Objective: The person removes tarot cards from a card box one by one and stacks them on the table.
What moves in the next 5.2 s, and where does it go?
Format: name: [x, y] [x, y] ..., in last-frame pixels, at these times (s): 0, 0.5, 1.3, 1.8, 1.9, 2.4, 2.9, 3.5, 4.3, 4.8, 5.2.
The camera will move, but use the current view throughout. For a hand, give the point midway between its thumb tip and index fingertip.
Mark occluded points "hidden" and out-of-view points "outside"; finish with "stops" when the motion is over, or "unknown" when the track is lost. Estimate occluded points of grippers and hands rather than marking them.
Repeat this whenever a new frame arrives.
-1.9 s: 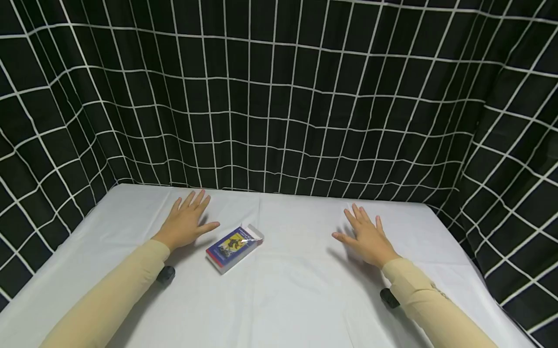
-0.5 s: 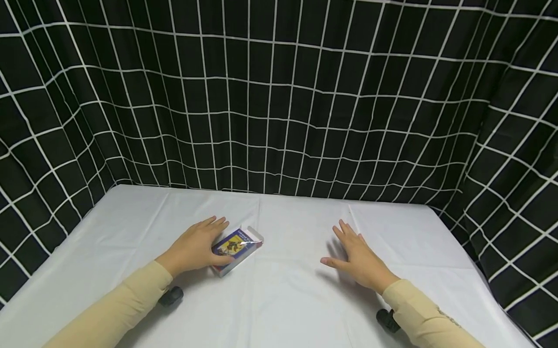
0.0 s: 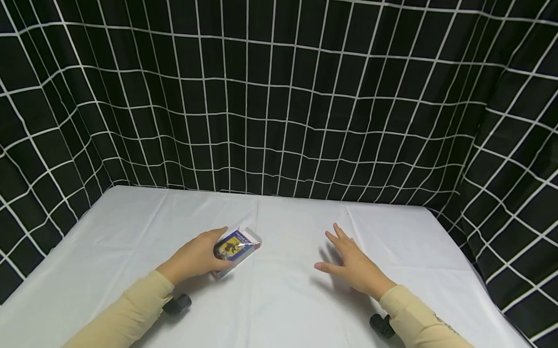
purple tarot card box: [232, 250] [231, 249] [233, 249] [234, 249] [237, 250] [246, 252] [254, 256] [259, 261] stops
left hand: [247, 238] [245, 243] [247, 246] [248, 246] [250, 245] [259, 246] [266, 249] [271, 252] [275, 255] stops
right hand: [329, 241] [327, 242] [320, 239] [317, 235] [318, 234] [310, 238] [303, 242] [302, 247] [299, 252] [301, 252] [306, 249]

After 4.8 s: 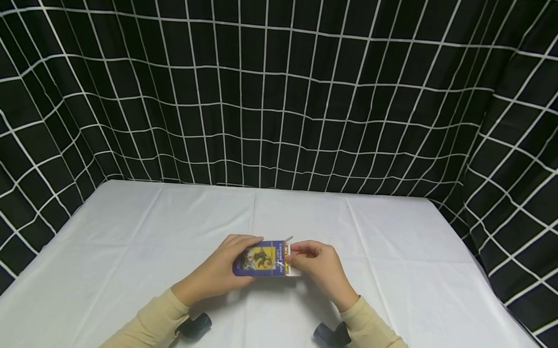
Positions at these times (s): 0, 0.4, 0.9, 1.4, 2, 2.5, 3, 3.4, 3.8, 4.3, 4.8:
purple tarot card box: [259, 259] [258, 258] [259, 259] [260, 259] [259, 257] [257, 257] [256, 255] [255, 254] [252, 251] stops
yellow tarot card with robed figure: [288, 258] [290, 258] [292, 260] [294, 259] [296, 258] [297, 256] [299, 255] [304, 252] [305, 250] [307, 248] [313, 243]
right hand: [299, 246] [304, 243] [308, 244] [310, 242] [318, 238] [322, 237] [326, 236] [330, 233] [331, 232] [337, 231] [344, 229]

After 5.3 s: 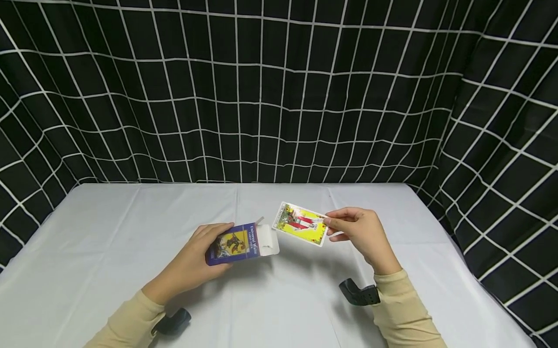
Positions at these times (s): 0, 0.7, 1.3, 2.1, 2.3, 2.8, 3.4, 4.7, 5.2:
yellow tarot card with robed figure: [301, 223] [304, 220] [300, 222] [303, 230] [303, 234] [303, 236] [303, 237] [297, 226] [297, 226]
right hand: [332, 215] [331, 222] [325, 227] [324, 237] [325, 243] [325, 246] [326, 247] [309, 231] [297, 229]

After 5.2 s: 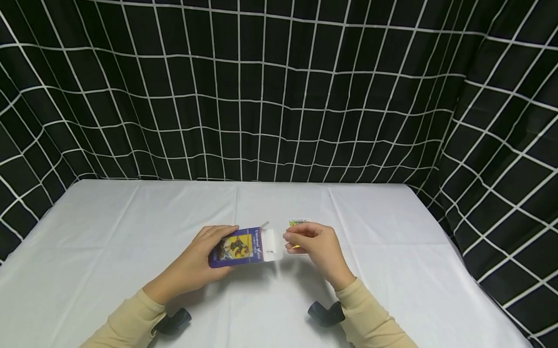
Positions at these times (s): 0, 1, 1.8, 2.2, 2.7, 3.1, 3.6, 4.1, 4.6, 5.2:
right hand: [297, 229] [286, 237] [284, 239] [290, 234] [296, 230] [298, 229] [303, 227] [306, 227] [309, 226] [316, 225]

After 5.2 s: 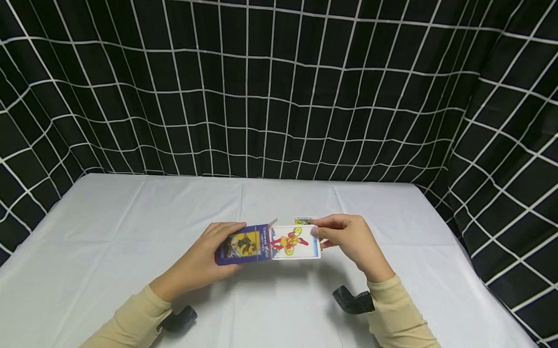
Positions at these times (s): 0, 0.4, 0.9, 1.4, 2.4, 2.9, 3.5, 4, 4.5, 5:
white tarot card with red juggler: [292, 243] [299, 241] [302, 238] [306, 232] [310, 225] [314, 223] [311, 225] [309, 230] stops
right hand: [322, 224] [329, 223] [333, 223] [338, 220] [338, 222] [335, 228] [332, 232] [331, 238] [330, 242] [330, 245]

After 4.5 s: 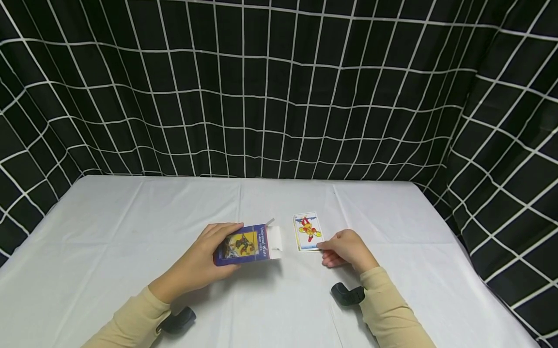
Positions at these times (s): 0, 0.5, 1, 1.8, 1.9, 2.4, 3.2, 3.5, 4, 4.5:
right hand: [329, 241] [329, 244] [329, 245] [329, 245] [329, 245] [329, 246] [330, 246] [330, 246] [330, 241] [323, 226]

